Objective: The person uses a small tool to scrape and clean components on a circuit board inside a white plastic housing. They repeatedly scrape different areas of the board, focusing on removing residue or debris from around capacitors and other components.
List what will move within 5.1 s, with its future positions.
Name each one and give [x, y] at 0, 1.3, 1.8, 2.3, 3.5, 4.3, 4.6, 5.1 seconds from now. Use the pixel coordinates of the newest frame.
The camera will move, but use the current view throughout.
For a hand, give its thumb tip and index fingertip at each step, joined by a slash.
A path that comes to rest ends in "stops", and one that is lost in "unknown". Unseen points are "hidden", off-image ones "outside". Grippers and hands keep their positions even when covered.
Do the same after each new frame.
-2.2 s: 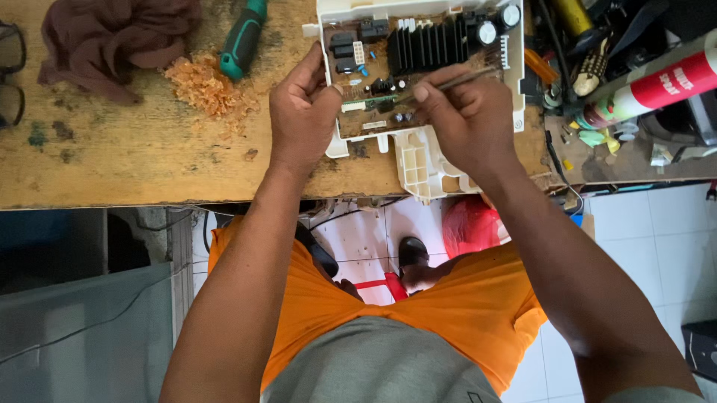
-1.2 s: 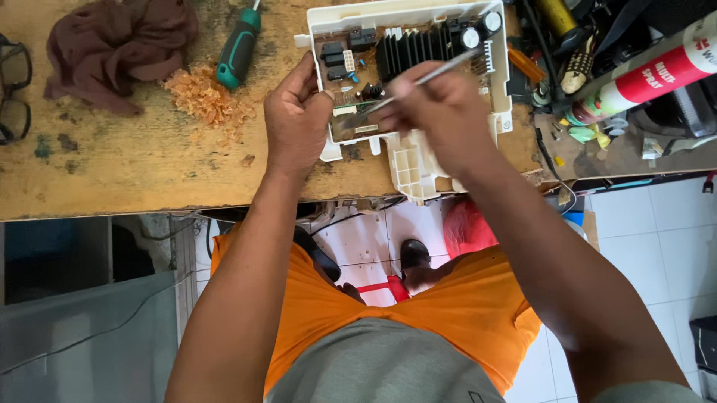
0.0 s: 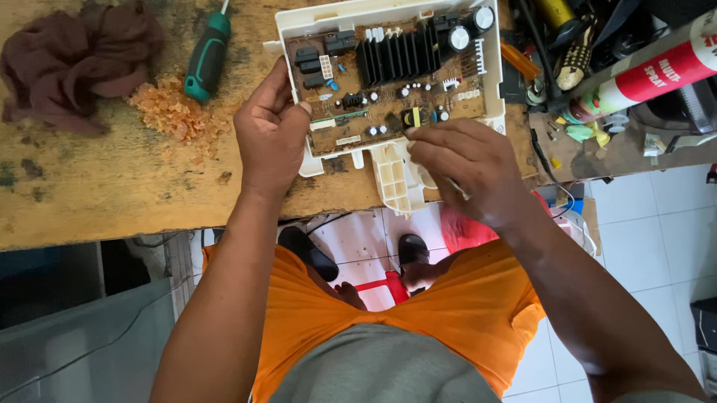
thin metal scraping tool: [431, 160] [431, 154] [425, 142] [432, 145] [415, 132] [418, 128] [414, 129] [426, 126]
right hand: [422, 154]/[411, 155] [425, 149]/[410, 146] [434, 203]/[414, 143] [442, 146]/[432, 144] [431, 153]/[410, 122] [424, 133]/[396, 112] [422, 134]/[400, 122] [450, 144]/[434, 143]

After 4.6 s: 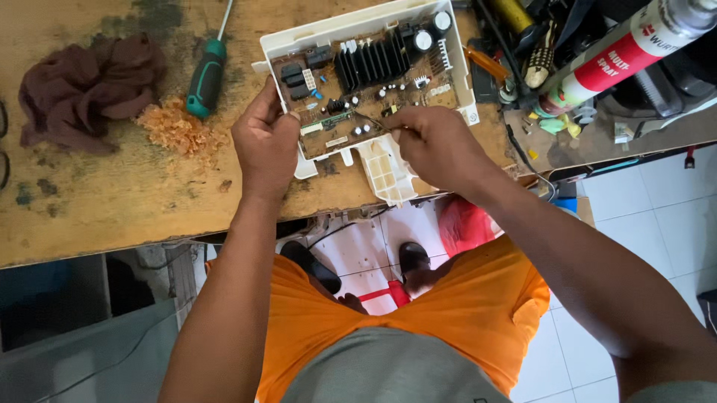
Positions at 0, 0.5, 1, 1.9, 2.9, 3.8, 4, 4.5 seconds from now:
thin metal scraping tool: [397, 131] [408, 127] [407, 129] [408, 120] [408, 106] stops
right hand: [404, 134]/[384, 126] [430, 142]/[416, 142] [423, 141]/[410, 138] [423, 127]/[407, 127] [426, 116]/[389, 99] [423, 114]/[394, 114] [412, 113]/[390, 106] [410, 118]/[393, 113]

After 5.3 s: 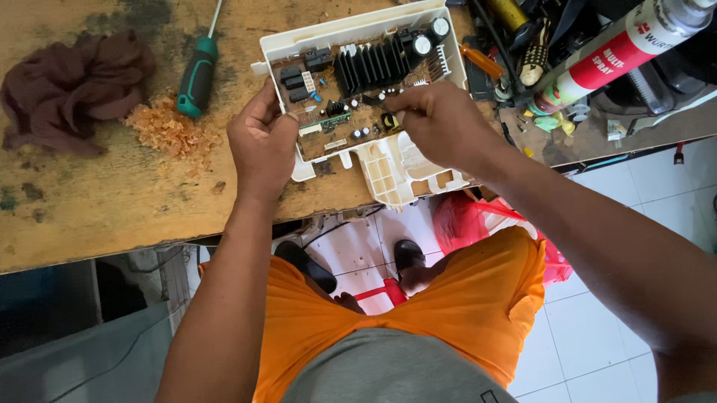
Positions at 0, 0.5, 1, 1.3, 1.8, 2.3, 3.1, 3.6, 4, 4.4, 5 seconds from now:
white plastic housing with circuit board: [365, 90] [365, 89] [364, 89] [367, 89] [370, 90] [371, 93] [371, 93] [377, 97] [371, 97] [368, 100] [371, 105]
thin metal scraping tool: [407, 107] [408, 111] [405, 104] [395, 111] [389, 113] hidden hidden hidden hidden hidden [408, 107]
left hand: [288, 115]/[285, 72] [290, 118]/[277, 74] [289, 117]/[278, 74] [288, 113]/[291, 74] [292, 120]/[282, 75] [295, 114]/[284, 72] [293, 113]/[290, 71] [302, 110]/[308, 83] [290, 107]/[291, 120] [284, 108]/[287, 121] [304, 92]/[292, 118]
right hand: [402, 112]/[383, 104] [411, 113]/[389, 104] [398, 125]/[380, 121] [403, 113]/[381, 95] [393, 115]/[364, 96] [388, 122]/[365, 110] [402, 122]/[366, 95] [334, 105]/[288, 77] [243, 94]/[237, 100] [273, 107]/[209, 102] [409, 102]/[403, 114]

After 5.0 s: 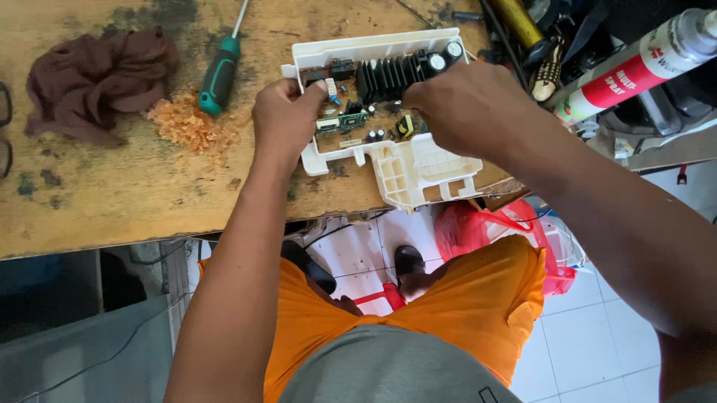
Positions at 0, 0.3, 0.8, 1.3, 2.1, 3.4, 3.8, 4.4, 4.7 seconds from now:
thin metal scraping tool: [426, 105] [425, 98] [432, 89] [433, 85] hidden [425, 97] [446, 131] [454, 92] [428, 98]
left hand: [321, 83]/[307, 110] [317, 76]/[299, 106] [316, 75]/[303, 105] [317, 77]/[299, 106] [316, 77]/[303, 105] [315, 79]/[317, 92] [315, 80]/[318, 92] [315, 77]/[317, 91] [313, 79]/[311, 101]
right hand: [427, 100]/[420, 112] [429, 99]/[404, 110] [453, 96]/[432, 104] [424, 88]/[406, 87] [419, 101]/[414, 94] [437, 108]/[426, 109] [428, 125]/[415, 139] [424, 93]/[420, 84] [409, 100]/[403, 96]

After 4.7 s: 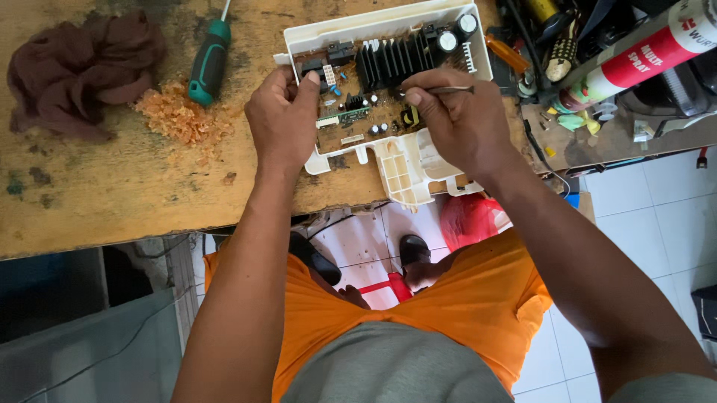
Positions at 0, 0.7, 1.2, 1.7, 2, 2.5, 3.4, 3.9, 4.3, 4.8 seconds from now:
thin metal scraping tool: [432, 91] [438, 92] [431, 94] [432, 96] [435, 100] [415, 134] [413, 134] [416, 136] [415, 130] [414, 120]
right hand: [412, 94]/[406, 89] [416, 93]/[410, 101] [408, 92]/[403, 93] [410, 91]/[405, 100] [413, 101]/[410, 111] [397, 128]/[388, 124] [399, 124]/[389, 120] [405, 126]/[388, 124] [397, 118]/[381, 113] [392, 108]/[378, 111]

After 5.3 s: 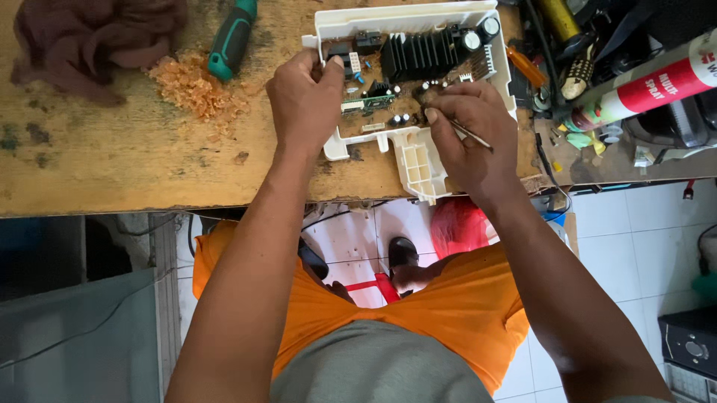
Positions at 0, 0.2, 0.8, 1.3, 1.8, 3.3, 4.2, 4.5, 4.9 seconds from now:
thin metal scraping tool: [455, 123] [449, 124] [450, 120] [436, 122] [460, 110] [444, 114] [448, 124] [432, 135] [426, 128]
right hand: [432, 113]/[427, 106] [430, 113]/[425, 114] [428, 109]/[426, 110] [413, 108]/[415, 116] [431, 99]/[432, 105] [452, 131]/[434, 96] [462, 132]/[446, 112] [446, 139]/[449, 142] [444, 144]/[441, 144]

